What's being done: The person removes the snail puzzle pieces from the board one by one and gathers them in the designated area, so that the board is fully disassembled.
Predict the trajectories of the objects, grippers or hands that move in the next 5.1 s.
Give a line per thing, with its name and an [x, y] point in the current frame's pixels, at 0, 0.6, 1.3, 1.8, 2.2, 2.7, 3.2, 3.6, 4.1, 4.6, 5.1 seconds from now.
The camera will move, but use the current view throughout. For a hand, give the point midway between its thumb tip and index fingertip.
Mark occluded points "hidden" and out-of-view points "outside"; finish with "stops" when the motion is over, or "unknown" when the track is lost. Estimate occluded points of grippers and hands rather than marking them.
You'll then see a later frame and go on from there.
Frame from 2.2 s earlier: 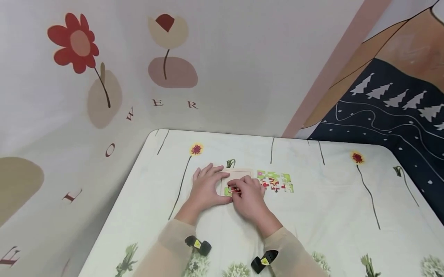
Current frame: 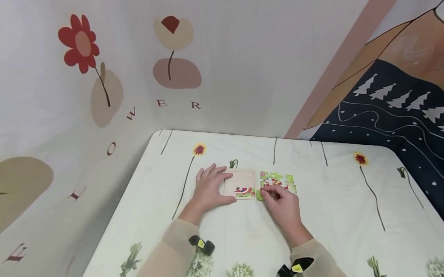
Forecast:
red-striped edge puzzle piece: [241, 192] [241, 192] [241, 192] [241, 192] [241, 191] [243, 192] [246, 192] [260, 191] [275, 194] stops
right hand: [256, 192] [260, 194] [241, 193] [236, 192] [237, 193] [240, 194] [243, 192] [259, 190] [274, 195] [272, 195] [268, 194]

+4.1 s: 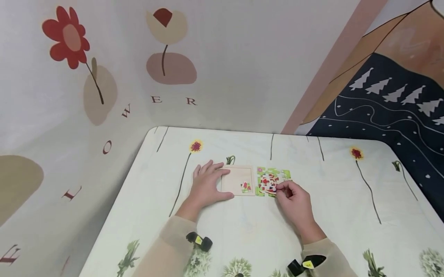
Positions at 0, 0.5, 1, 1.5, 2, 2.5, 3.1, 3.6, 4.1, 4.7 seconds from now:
red and green corner puzzle piece: [246, 188] [246, 188] [246, 188] [246, 188] [246, 188] [249, 187] [285, 187] [285, 187] [285, 190] [287, 191]
right hand: [271, 191] [269, 191] [265, 189] [243, 188] [242, 188] [243, 185] [281, 186] [283, 186] [286, 195] [283, 198]

